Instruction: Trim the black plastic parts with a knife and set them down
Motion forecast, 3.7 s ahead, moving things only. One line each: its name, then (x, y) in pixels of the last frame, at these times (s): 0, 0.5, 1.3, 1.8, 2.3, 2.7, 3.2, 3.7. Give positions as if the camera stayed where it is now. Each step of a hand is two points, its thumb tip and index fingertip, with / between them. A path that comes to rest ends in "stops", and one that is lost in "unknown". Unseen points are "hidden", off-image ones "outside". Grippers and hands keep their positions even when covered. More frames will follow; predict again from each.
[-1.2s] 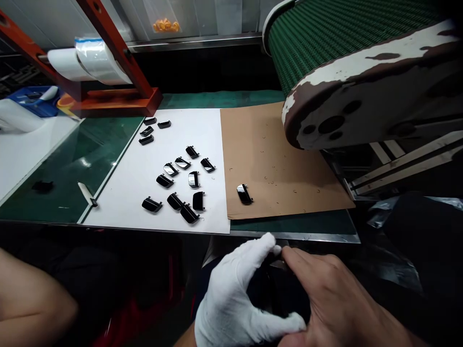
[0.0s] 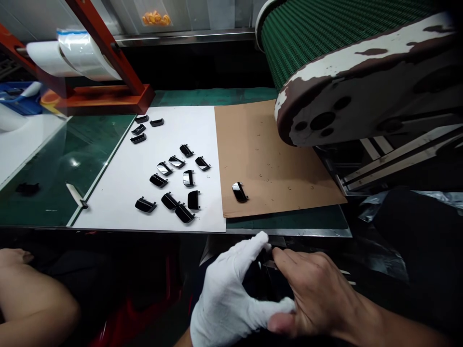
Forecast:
glossy black plastic part: (263, 276) (261, 273) (261, 266) (261, 264) (267, 277) (267, 277) (262, 269) (262, 268)
left hand: (292, 302)/(264, 237) (292, 299)/(260, 234) (294, 330)/(264, 221) (296, 306)/(263, 220) (296, 319)/(277, 232) (296, 319)/(279, 233) (291, 312)/(272, 230) (289, 300)/(268, 228)
right hand: (273, 333)/(275, 275) (270, 323)/(277, 280) (314, 260)/(285, 279) (272, 338)/(281, 270) (261, 342)/(266, 256) (265, 346)/(264, 256) (264, 334)/(273, 282) (265, 321)/(277, 287)

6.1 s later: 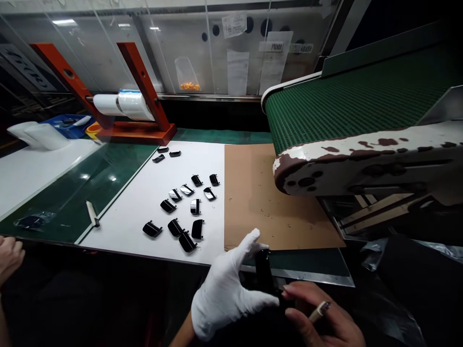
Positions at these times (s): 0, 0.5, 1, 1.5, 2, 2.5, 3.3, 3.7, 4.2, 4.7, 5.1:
utility knife with cream handle: hidden (324, 334) (320, 296) (310, 294) (296, 300) (293, 303) (284, 296) (281, 292) (280, 286) (315, 309) (327, 304)
glossy black plastic part: (264, 272) (267, 295) (272, 306) (272, 311) (274, 316) (281, 331) (274, 321) (271, 311) (271, 298) (269, 300) (264, 287)
left hand: (280, 307)/(257, 231) (295, 335)/(272, 248) outside/(274, 255) outside/(276, 256) outside/(278, 261) outside/(286, 271) outside/(282, 268) outside/(278, 263) outside/(272, 254) outside/(268, 250) (293, 327)/(264, 244)

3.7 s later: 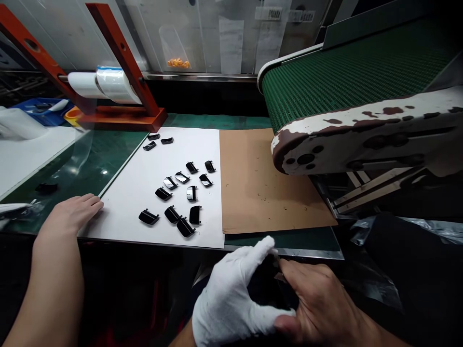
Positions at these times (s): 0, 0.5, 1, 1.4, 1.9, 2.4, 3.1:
utility knife with cream handle: (278, 266) (277, 260) (311, 278) (321, 273) (333, 300) (340, 304) (334, 299)
glossy black plastic part: (269, 282) (269, 272) (267, 273) (262, 262) (272, 264) (277, 268) (273, 267)
left hand: (303, 325)/(276, 239) (300, 311)/(270, 232) (296, 325)/(266, 227) (290, 295)/(262, 222) (296, 287)/(275, 226) (307, 304)/(276, 227) (303, 301)/(271, 227)
right hand: (280, 330)/(274, 284) (280, 319)/(285, 297) (345, 292)/(292, 281) (322, 312)/(297, 269) (291, 280)/(290, 278) (296, 282)/(296, 287) (291, 282)/(292, 284)

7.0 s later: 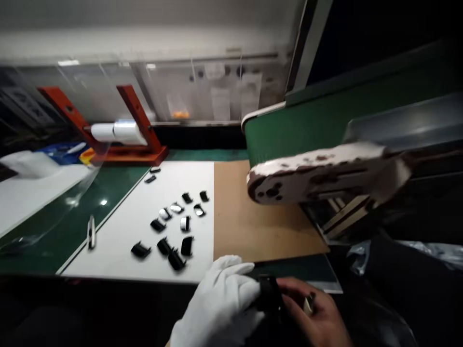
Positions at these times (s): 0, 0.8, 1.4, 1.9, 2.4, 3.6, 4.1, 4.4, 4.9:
utility knife with cream handle: (310, 304) (265, 330) (271, 325) (266, 327) (289, 316) hidden hidden hidden (290, 338)
glossy black plastic part: hidden (240, 287) (242, 299) (239, 302) (242, 310) (254, 343) (253, 339) (246, 326) (251, 341)
glossy black plastic part: (270, 297) (278, 293) (280, 296) (279, 299) (280, 309) hidden hidden hidden (266, 321)
black plastic sprue with ring: hidden (258, 289) (259, 296) (258, 297) (259, 309) hidden hidden hidden hidden
left hand: (261, 306)/(259, 299) (248, 341)/(234, 256) (260, 343)/(248, 267) (258, 344)/(247, 270) (259, 339)/(255, 286) outside/(268, 307) outside/(259, 298) outside/(258, 287) outside/(261, 343)
right hand: (278, 302)/(269, 295) (261, 300)/(268, 288) (266, 300)/(271, 304) (266, 304)/(264, 296) (270, 311)/(263, 294) unknown

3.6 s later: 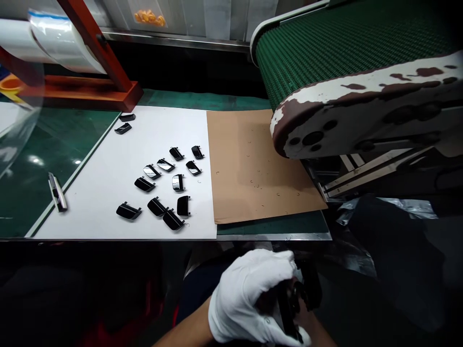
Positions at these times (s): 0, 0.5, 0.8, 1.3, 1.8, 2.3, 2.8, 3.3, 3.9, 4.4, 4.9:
utility knife with cream handle: hidden hidden hidden (295, 279) (301, 293) (306, 284) (296, 272) (290, 257) (302, 262) (300, 268) (289, 275)
glossy black plastic part: (284, 307) (282, 302) (267, 285) (257, 282) (251, 267) (239, 202) stops
glossy black plastic part: hidden hidden hidden (271, 267) (293, 246) (310, 252) (287, 246) (262, 263) (249, 256) (250, 263) (250, 274)
black plastic sprue with ring: hidden hidden hidden hidden (290, 266) (315, 282) (305, 272) (289, 266) (270, 251) (266, 260) (267, 266)
left hand: outside/(300, 271) outside/(288, 262) (300, 311)/(280, 248) (270, 301)/(264, 281) (253, 275)/(248, 240) (244, 212)/(239, 200) (262, 281)/(253, 226) (292, 302)/(266, 222) (269, 276)/(250, 219) (257, 275)/(257, 233) (263, 284)/(253, 246)

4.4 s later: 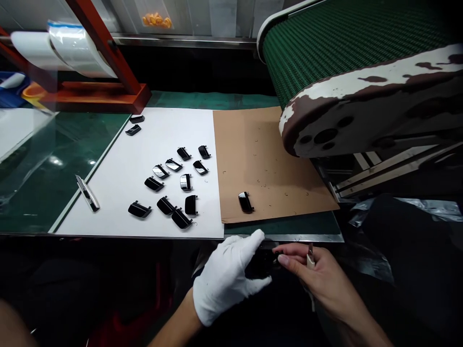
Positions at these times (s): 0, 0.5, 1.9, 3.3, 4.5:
utility knife with cream handle: (311, 270) (299, 277) hidden (284, 263) (277, 258)
glossy black plastic part: (258, 263) (258, 274) (268, 253) (272, 281) (265, 264)
left hand: (266, 275)/(265, 233) (271, 285)/(261, 246) (295, 274)/(277, 223) (318, 323)/(279, 240) (297, 295)/(266, 232)

